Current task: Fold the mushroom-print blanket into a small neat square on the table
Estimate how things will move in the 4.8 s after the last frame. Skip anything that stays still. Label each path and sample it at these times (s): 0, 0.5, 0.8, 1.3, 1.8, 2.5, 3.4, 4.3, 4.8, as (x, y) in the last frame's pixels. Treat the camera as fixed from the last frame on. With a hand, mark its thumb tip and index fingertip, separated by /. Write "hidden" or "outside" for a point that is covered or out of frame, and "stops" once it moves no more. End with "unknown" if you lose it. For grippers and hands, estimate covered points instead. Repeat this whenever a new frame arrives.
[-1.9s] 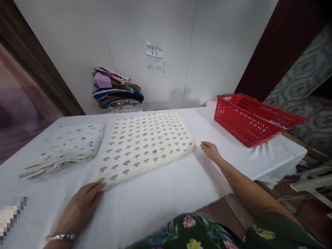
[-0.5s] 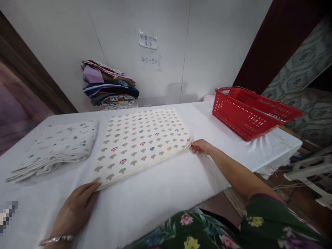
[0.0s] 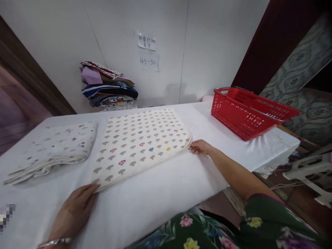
right hand: (190, 145)/(190, 146) (192, 145)/(190, 146) (191, 143)/(191, 143) (191, 143)/(191, 139) (191, 139)/(191, 140) (192, 142)/(191, 141) (189, 142)/(190, 143) (191, 141)/(193, 139) (190, 142)/(192, 143)

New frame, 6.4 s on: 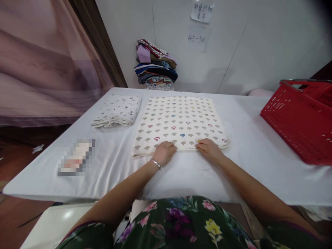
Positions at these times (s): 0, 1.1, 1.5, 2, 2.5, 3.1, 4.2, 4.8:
left hand: (175, 150)/(176, 151) (178, 150)/(177, 152) (182, 153)/(181, 140) (161, 132)/(156, 125) (156, 134)/(154, 127) (156, 135)/(154, 128) (156, 136)/(153, 127) (158, 134)/(153, 126)
right hand: (198, 148)/(195, 148) (199, 150)/(197, 152) (187, 150)/(185, 139) (202, 133)/(204, 126) (201, 123)/(204, 118) (193, 109)/(196, 106) (198, 102)/(202, 101) (208, 123)/(207, 119)

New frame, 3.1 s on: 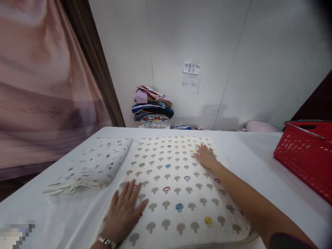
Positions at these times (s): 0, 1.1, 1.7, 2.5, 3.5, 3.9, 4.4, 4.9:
cream mushroom-print blanket: (175, 176) (175, 176) (175, 176) (175, 176) (184, 185) (188, 189) stops
left hand: (143, 203)/(142, 187) (143, 204)/(141, 186) (147, 201)/(142, 185) (119, 241)/(120, 219) outside/(169, 245) outside/(128, 248) outside outside
right hand: (195, 154)/(197, 147) (199, 143)/(203, 140) (216, 174)/(213, 166) (240, 236)/(229, 212) outside outside/(203, 247) outside/(203, 242) outside

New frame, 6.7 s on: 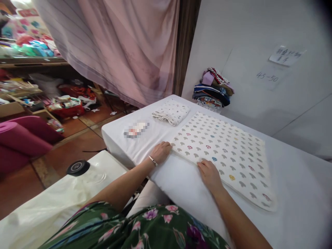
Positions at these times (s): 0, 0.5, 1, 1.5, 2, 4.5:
cream mushroom-print blanket: (224, 149) (223, 149) (223, 150) (223, 149) (220, 147) (214, 141)
right hand: (200, 167)/(196, 164) (202, 166)/(198, 163) (201, 166)/(197, 164) (201, 166)/(198, 164) (200, 166)/(197, 163) (271, 197)/(278, 205)

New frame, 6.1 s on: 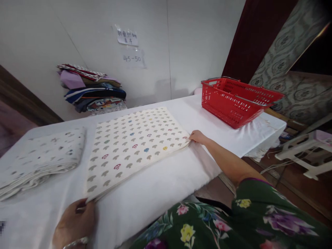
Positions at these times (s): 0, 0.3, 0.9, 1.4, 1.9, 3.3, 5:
cream mushroom-print blanket: (135, 140) (134, 141) (136, 142) (135, 140) (134, 142) (133, 144) (160, 150)
right hand: (189, 140)/(190, 139) (185, 140)/(189, 140) (186, 140)/(189, 140) (182, 140)/(185, 139) (183, 140)/(185, 139) (176, 139)/(178, 142) (188, 111)/(187, 109)

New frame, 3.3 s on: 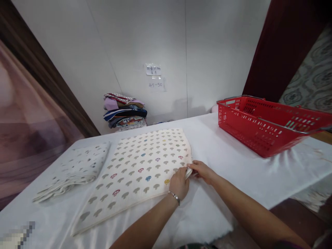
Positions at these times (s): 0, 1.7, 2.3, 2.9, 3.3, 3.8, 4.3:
cream mushroom-print blanket: (144, 164) (168, 175) (146, 184) (145, 183) (142, 184) (140, 180) (145, 177)
left hand: (185, 179)/(188, 169) (189, 217)/(193, 213) (112, 213)/(118, 204) (105, 214)/(114, 208) (105, 214)/(106, 205) (98, 220)/(100, 207) (103, 212)/(102, 201)
right hand: (187, 164)/(190, 167) (202, 132)/(201, 130) (147, 139)/(147, 137) (140, 143)/(142, 143) (137, 154)/(137, 153) (120, 230)/(121, 209) outside/(114, 234)

